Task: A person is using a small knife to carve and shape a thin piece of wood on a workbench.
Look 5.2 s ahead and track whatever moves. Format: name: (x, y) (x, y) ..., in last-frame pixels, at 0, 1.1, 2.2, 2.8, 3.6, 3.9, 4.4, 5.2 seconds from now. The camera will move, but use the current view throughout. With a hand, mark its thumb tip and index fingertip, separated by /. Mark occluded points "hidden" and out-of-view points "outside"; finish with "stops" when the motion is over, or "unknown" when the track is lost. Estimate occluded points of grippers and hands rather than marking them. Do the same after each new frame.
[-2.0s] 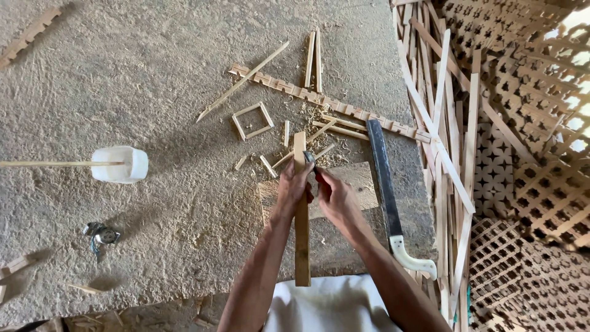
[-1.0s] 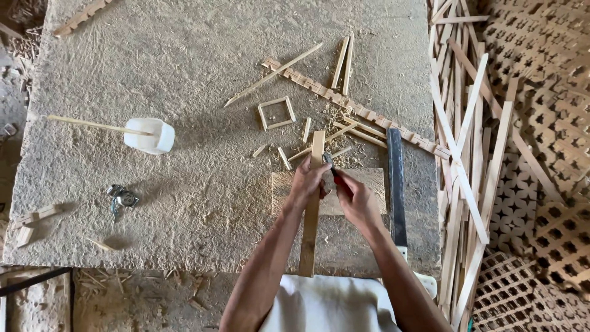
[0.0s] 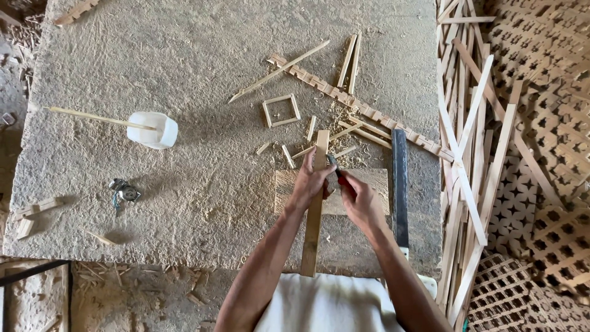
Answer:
red-handled carving knife: (340, 175) (340, 173) (338, 170) (338, 173) (336, 158) (336, 155) (337, 172) (337, 171)
right hand: (345, 190)/(342, 174) (343, 187)/(340, 171) (343, 184)/(340, 167) (344, 187)/(339, 171) (340, 172)/(337, 154) (340, 170)/(338, 153) (341, 190)/(338, 171) (341, 186)/(340, 168)

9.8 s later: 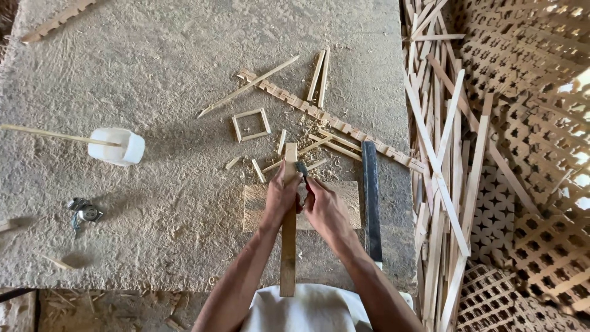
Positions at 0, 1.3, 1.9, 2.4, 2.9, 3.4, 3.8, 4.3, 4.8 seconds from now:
flat wooden strip: (289, 219) (286, 219) (284, 217) (285, 218) (289, 218) (293, 219) (288, 219) (293, 199) (307, 196)
red-handled carving knife: (307, 181) (306, 188) (304, 183) (304, 183) (310, 172) (332, 201) (338, 212) (333, 205) (333, 206)
left hand: (299, 173)/(283, 161) (300, 177)/(284, 161) (298, 173)/(284, 164) (298, 174)/(284, 166) (302, 173)/(286, 163) (293, 185)/(283, 168) (289, 213)/(277, 190) (297, 199)/(292, 184) (303, 219)/(313, 186)
right hand: (312, 197)/(306, 178) (313, 203)/(308, 187) (309, 199)/(304, 183) (308, 197)/(304, 181) (312, 187)/(310, 169) (331, 221)/(336, 195) (342, 239)/(348, 207) (333, 231)/(338, 201) (333, 231)/(337, 202)

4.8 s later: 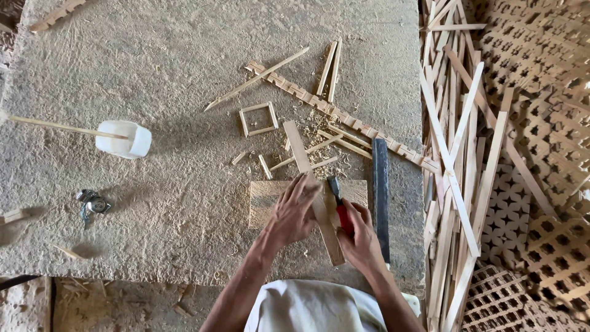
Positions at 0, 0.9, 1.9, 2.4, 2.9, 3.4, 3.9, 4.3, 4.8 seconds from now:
flat wooden strip: (313, 193) (301, 198) (314, 204) stops
red-handled carving knife: (340, 204) (331, 179) (331, 182) (331, 182) (327, 180) (326, 176) (324, 169) (324, 164) (324, 160)
left hand: (309, 217)/(320, 182) (307, 203)/(308, 188) (310, 208)/(320, 181) (305, 191)/(315, 177) (320, 199)/(313, 169) (303, 195)/(313, 168) stops
right hand: (340, 230)/(345, 200) (331, 198)/(332, 170) (331, 198)/(332, 175) (330, 196)/(332, 174) (330, 196)/(328, 176) (328, 191)/(325, 170) (326, 185)/(325, 164) (325, 180)/(324, 159) (325, 175)/(323, 155)

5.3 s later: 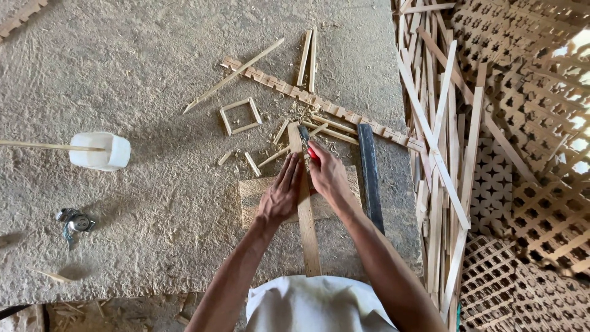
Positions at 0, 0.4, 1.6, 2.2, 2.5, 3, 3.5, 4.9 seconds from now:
red-handled carving knife: (310, 148) (310, 149) (316, 156) (327, 173) (316, 170) (314, 169) (314, 175) (304, 156)
thin wooden stick: (293, 146) (293, 146) (294, 147) (285, 165) stops
left hand: (293, 185)/(302, 161) (304, 182)/(302, 158) (315, 184)/(302, 158) (292, 178)/(303, 159) (296, 180)/(303, 161) (307, 184)/(304, 165) (306, 184)/(302, 170) (298, 182)/(301, 167)
right hand: (312, 161)/(309, 142) (314, 162)/(310, 145) (316, 166)/(309, 150) (328, 190)/(326, 169) (322, 185)/(318, 165) (317, 182)/(313, 164) (316, 188)/(312, 171) (306, 171)/(303, 153)

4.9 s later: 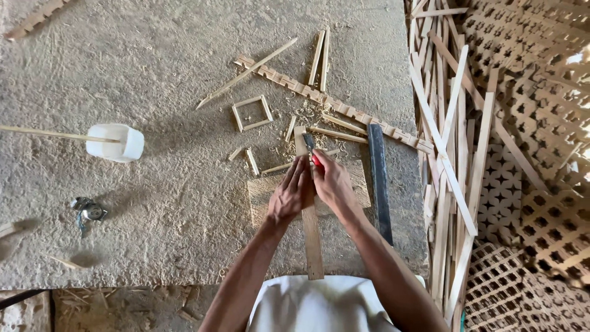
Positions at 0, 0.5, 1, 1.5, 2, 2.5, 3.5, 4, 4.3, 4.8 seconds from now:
red-handled carving knife: (313, 155) (317, 167) (314, 160) (312, 147) (310, 142) (315, 166) (312, 144) (318, 168) stops
left hand: (306, 180)/(310, 165) (313, 181)/(309, 166) (311, 181)/(308, 166) (308, 180)/(309, 166) (311, 177)/(307, 164) (312, 178)/(304, 163) (312, 178)/(307, 165) (313, 183)/(306, 166) (318, 184)/(311, 161) (313, 184)/(308, 160)
right hand: (314, 170)/(312, 151) (321, 182)/(317, 163) (318, 173)/(314, 155) (315, 162)/(311, 144) (313, 152)/(310, 137) (318, 180)/(314, 162) (316, 155)/(313, 140) (320, 185)/(316, 164) stops

